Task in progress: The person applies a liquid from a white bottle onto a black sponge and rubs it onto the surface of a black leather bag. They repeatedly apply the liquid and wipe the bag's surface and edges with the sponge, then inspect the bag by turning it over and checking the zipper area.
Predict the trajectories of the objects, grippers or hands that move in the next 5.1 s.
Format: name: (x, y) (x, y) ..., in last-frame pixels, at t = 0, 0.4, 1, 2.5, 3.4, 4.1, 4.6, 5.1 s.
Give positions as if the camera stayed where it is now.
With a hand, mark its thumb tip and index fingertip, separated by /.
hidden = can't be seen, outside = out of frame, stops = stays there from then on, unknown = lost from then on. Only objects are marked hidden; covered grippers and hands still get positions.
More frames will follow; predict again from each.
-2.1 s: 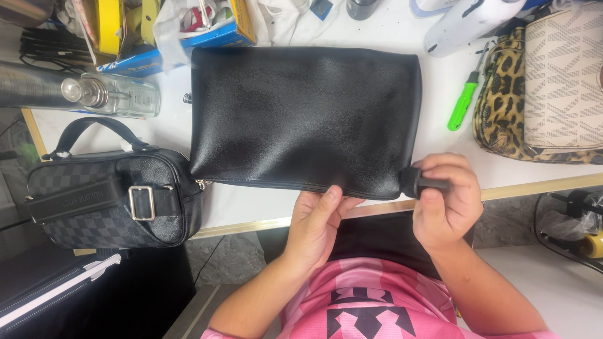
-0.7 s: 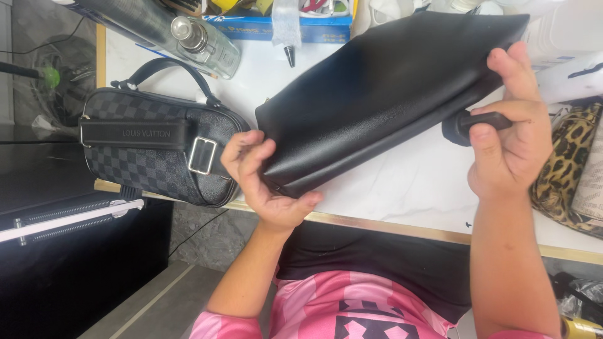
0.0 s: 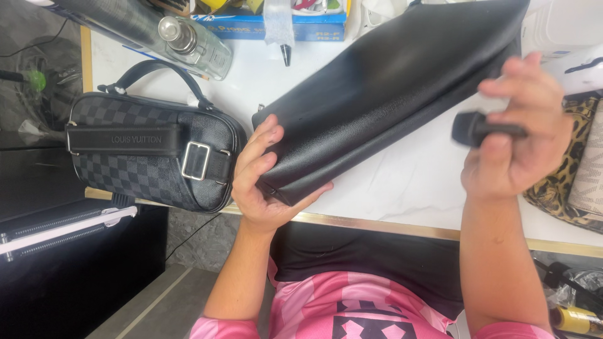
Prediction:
black leather pouch bag: (382, 94) (388, 90) (385, 98) (391, 113) (385, 114) (389, 114) (383, 121) (371, 122)
black sponge applicator: (476, 130) (422, 139) (476, 143) (509, 183) (520, 189) (497, 164) (483, 128) (485, 140)
left hand: (332, 185)/(272, 155) (335, 190)/(275, 147) (341, 189)/(301, 171) (420, 299)/(421, 249) (481, 172)/(499, 124) (402, 37)/(390, 26) (368, 90)/(374, 36) (353, 93)/(344, 39)
right hand: (492, 142)/(490, 118) (426, 138)/(436, 129) (476, 135)/(485, 122) (531, 178)/(518, 173) (550, 173)/(520, 175) (532, 165)/(522, 162) (473, 142)/(489, 133) (489, 152)/(505, 140)

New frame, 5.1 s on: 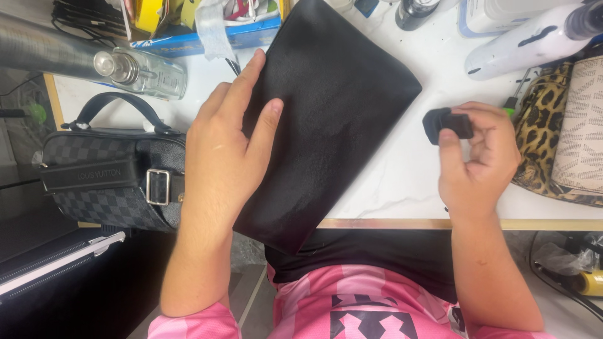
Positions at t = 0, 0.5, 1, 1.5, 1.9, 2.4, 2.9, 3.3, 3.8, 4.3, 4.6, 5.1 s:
black leather pouch bag: (316, 127) (328, 124) (315, 123) (336, 133) (349, 114) (312, 88) (324, 78) stops
black sponge applicator: (443, 125) (413, 171) (386, 133) (420, 133) (431, 135) (436, 136) (411, 146) (411, 154) (407, 149) (403, 152) (405, 150) (407, 149)
white squeeze bottle with black nozzle: (528, 41) (528, 41) (528, 41) (528, 41) (528, 41) (528, 41) (528, 41) (528, 41) (528, 41) (521, 49) (509, 78) (555, 144)
left hand: (279, 107)/(257, 55) (275, 160)/(265, 91) (284, 110)/(279, 50) (351, 170)/(344, 82) (365, 168)/(395, 108) (360, 160)/(388, 117) (377, 165)/(386, 138) (372, 167)/(385, 139) (368, 163)/(378, 141) (362, 158)/(376, 136) (363, 156)/(374, 137) (370, 155)/(376, 137)
right hand: (449, 136)/(462, 123) (427, 159)/(412, 158) (401, 119)/(386, 117) (442, 132)/(427, 127) (443, 145)/(433, 131) (427, 154)/(442, 133) (442, 144)/(440, 114) (416, 172)/(441, 141) (419, 173)/(451, 159) (544, 55)/(464, 38) (555, 78)/(518, 62) outside

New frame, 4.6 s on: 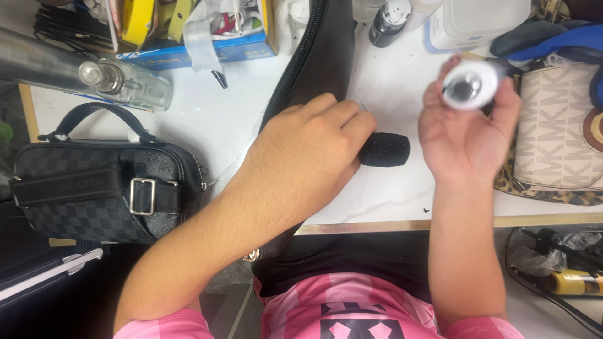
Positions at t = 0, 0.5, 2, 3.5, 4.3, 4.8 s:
black leather pouch bag: (309, 85) (309, 85) (309, 85) (309, 85) (309, 85) (305, 133)
black sponge applicator: (384, 150) (387, 149) (388, 147) (375, 139) (386, 136) (411, 120)
white squeeze bottle with black nozzle: (473, 85) (514, 141) (524, 158) (490, 75) (471, 70) (471, 70)
left hand: (347, 157)/(356, 138) (353, 155)/(358, 138) (351, 154)/(355, 138) (345, 155)/(352, 127) (357, 158)/(355, 131) (305, 102)/(274, 77)
right hand: (511, 85)/(480, 71) (572, 172)/(559, 132) (595, 199)/(580, 144) (508, 79)/(450, 69) (378, 157)/(378, 136) (404, 134)/(403, 118)

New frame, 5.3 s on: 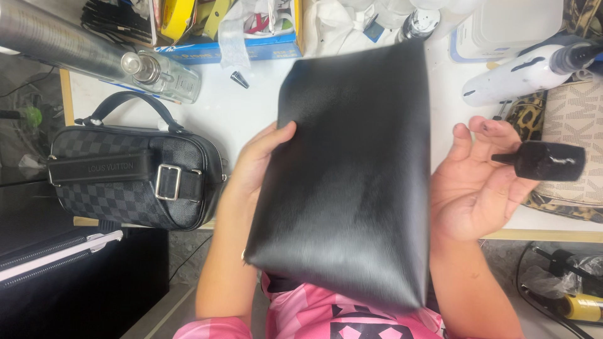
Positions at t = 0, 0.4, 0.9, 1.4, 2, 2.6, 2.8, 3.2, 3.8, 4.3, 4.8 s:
black leather pouch bag: (347, 174) (350, 170) (338, 158) (323, 156) (311, 150) (319, 130) (316, 125) (300, 120) (290, 117) stops
black sponge applicator: (545, 161) (534, 142) (523, 121) (485, 129) (504, 99) (407, 186) (397, 154) (343, 180) (334, 144) (358, 100) (317, 177)
left hand: (295, 126)/(316, 110) (273, 131)/(284, 119) (322, 265)/(299, 205) (300, 250)/(297, 180) (326, 240)/(302, 243) (344, 212)/(304, 200) (336, 211)/(289, 188) (314, 206)/(255, 179) (302, 198)/(243, 166) (297, 198)/(246, 154) (305, 197)/(258, 166)
right hand: (507, 171)/(515, 150) (511, 161)/(494, 140) (501, 144)/(488, 136) (470, 148)/(456, 143) (482, 125)/(476, 123) (427, 195)/(435, 181) (401, 161)/(416, 152) (356, 182)/(372, 162) (347, 161)/(359, 146) (369, 107)/(375, 95) (332, 174)/(342, 153)

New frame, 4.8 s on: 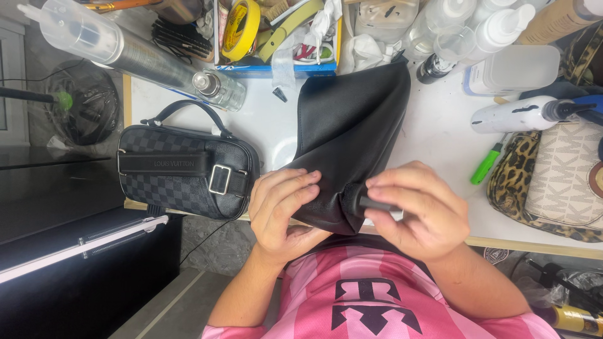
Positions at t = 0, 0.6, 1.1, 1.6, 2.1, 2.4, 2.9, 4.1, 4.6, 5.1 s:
black leather pouch bag: (347, 146) (345, 151) (343, 155) (340, 171) (337, 161) (338, 152) (334, 150) (344, 148) (349, 149) (344, 147)
black sponge applicator: (360, 200) (404, 139) (383, 143) (434, 93) (426, 81) (380, 131) (427, 64) (355, 199) (369, 189) (348, 226)
left hand: (346, 215)/(312, 188) (333, 219)/(296, 205) (322, 216)/(290, 210) (289, 248)/(262, 234) (281, 223)/(250, 219) (282, 218)/(257, 215) (282, 227)/(253, 216) (321, 214)/(280, 195) (331, 221)/(289, 194) (325, 213)/(287, 187)
right hand: (372, 198)/(384, 181) (405, 138)/(413, 127) (388, 146)/(398, 132) (441, 91)/(447, 80) (432, 89)/(436, 83) (395, 136)/(402, 130) (434, 72)/(446, 58) (376, 198)/(369, 196) (371, 193)/(371, 186) (364, 220)/(368, 222)

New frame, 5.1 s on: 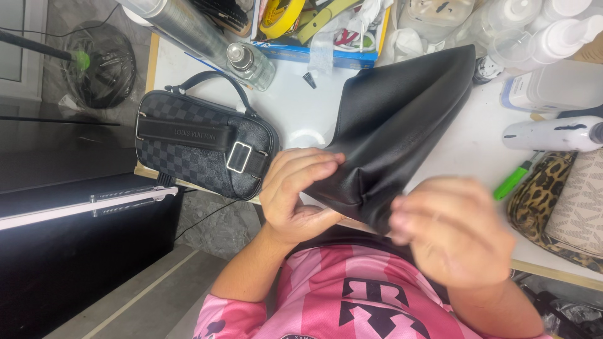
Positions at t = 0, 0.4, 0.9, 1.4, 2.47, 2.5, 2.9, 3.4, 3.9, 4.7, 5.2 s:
black leather pouch bag: (391, 132) (381, 122) (376, 116) (364, 119) (349, 116) (346, 116) (369, 131) (401, 129) (394, 126) (395, 137) (395, 147)
black sponge applicator: (383, 213) (455, 102) (378, 161) (478, 63) (431, 98) (412, 115) (524, 126) (405, 162) (499, 111) (546, 157) (487, 160)
left hand: (357, 198)/(326, 164) (335, 195)/(288, 158) (349, 206)/(286, 141) (341, 220)/(276, 159) (277, 209)/(233, 145) (274, 207)/(232, 144) (253, 206)/(239, 136) (312, 204)/(283, 139) (311, 200)/(279, 138) (233, 149)/(264, 115) (292, 123)/(300, 95)
right hand: (398, 210)/(406, 211) (459, 109)/(471, 104) (389, 159)/(406, 147) (487, 69)/(497, 61) (440, 105)/(456, 96) (421, 121)/(438, 110) (538, 135)/(551, 126) (419, 170)/(439, 157) (489, 116)/(510, 106) (578, 156)/(563, 144) (503, 153)/(500, 150)

